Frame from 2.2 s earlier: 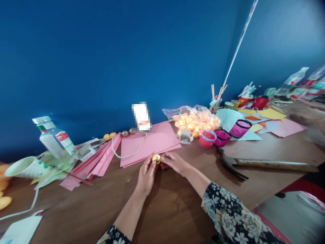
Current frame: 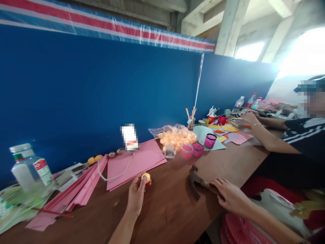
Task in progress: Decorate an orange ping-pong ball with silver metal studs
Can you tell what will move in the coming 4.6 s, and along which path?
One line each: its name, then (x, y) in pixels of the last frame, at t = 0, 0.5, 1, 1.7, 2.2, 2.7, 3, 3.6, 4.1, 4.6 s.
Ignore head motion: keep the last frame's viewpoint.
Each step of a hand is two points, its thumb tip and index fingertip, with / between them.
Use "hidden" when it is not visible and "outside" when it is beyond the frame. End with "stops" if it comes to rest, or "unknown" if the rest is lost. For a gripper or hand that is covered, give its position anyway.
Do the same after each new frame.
claw hammer with wooden handle: (218, 192) (189, 210) (179, 199) (181, 203) (186, 207) (190, 210) (177, 198) (174, 194) (172, 196) (175, 193)
left hand: (146, 178)/(145, 172) (145, 178)/(142, 170) (147, 178)/(145, 173) (145, 179)/(143, 171) (145, 179)/(146, 174) (145, 179)/(145, 172) (144, 179)/(145, 172) (147, 180)/(147, 173) (147, 180)/(146, 177) (150, 183)/(148, 173)
right hand: (222, 195)/(211, 185) (188, 218)/(180, 204) (177, 202)/(174, 200) (181, 211)/(179, 209) unknown

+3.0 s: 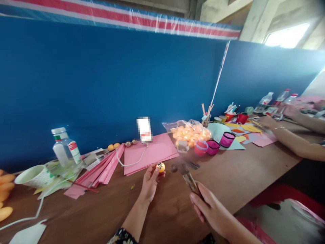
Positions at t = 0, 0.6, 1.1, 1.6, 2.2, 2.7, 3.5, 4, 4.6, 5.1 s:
claw hammer with wooden handle: (194, 190) (192, 184) (191, 185) (194, 183) (196, 183) (235, 188) (243, 173) stops
left hand: (158, 169)/(159, 162) (161, 170)/(161, 164) (161, 170)/(159, 167) (164, 173)/(161, 164) (164, 173)/(162, 163) (160, 169)/(161, 163) stops
right hand: (193, 193)/(194, 201) (187, 189)/(186, 192) (186, 191)/(184, 193) (189, 189)/(188, 194) (191, 186)/(189, 191) (219, 188)/(214, 181) (232, 176)/(227, 171) (186, 147)/(184, 148) (183, 147)/(181, 148) (182, 148)/(181, 148)

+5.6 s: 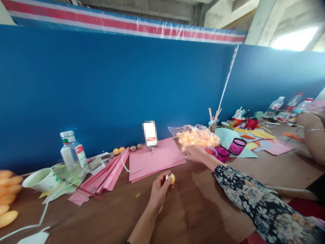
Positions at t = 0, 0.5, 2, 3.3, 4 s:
orange ping-pong ball with silver studs: (171, 178) (167, 175) (166, 175) (171, 179) (177, 185)
claw hammer with wooden handle: (270, 190) (270, 190) (270, 190) (246, 223) (221, 227)
left hand: (171, 177)/(171, 172) (166, 176)/(165, 171) (165, 175)/(164, 170) (169, 180)/(168, 172) (177, 190)/(175, 177)
right hand: (189, 154)/(190, 154) (174, 163)/(173, 162) (193, 154)/(189, 154) (244, 223)/(235, 207) (211, 220)/(205, 212)

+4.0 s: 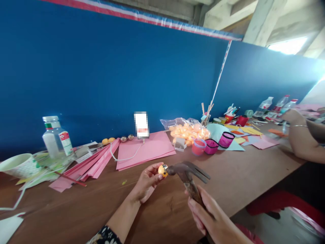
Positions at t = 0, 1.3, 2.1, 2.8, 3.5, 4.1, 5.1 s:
claw hammer with wooden handle: (196, 197) (198, 196) (194, 196) (195, 194) (196, 193) (194, 192) (205, 187)

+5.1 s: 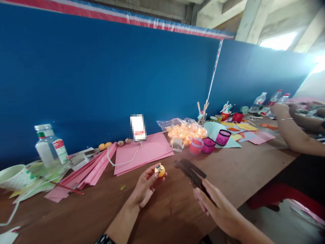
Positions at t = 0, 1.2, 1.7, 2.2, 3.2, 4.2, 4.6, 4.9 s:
orange ping-pong ball with silver studs: (160, 171) (159, 175) (158, 175) (157, 176) (157, 176) (153, 174) stops
claw hammer with wooden handle: (202, 188) (241, 174) (239, 170) stops
left hand: (158, 174)/(159, 164) (157, 172)/(159, 167) (158, 170)/(160, 170) (156, 167)/(158, 169) (155, 167)/(159, 169) (152, 167)/(155, 170) stops
right hand: (197, 191)/(193, 184) (232, 175)/(225, 170) (206, 157)/(200, 154) (177, 147)/(177, 148) (176, 144)/(176, 146) (159, 168)/(158, 171) (159, 170)/(155, 168) (156, 168)/(156, 168)

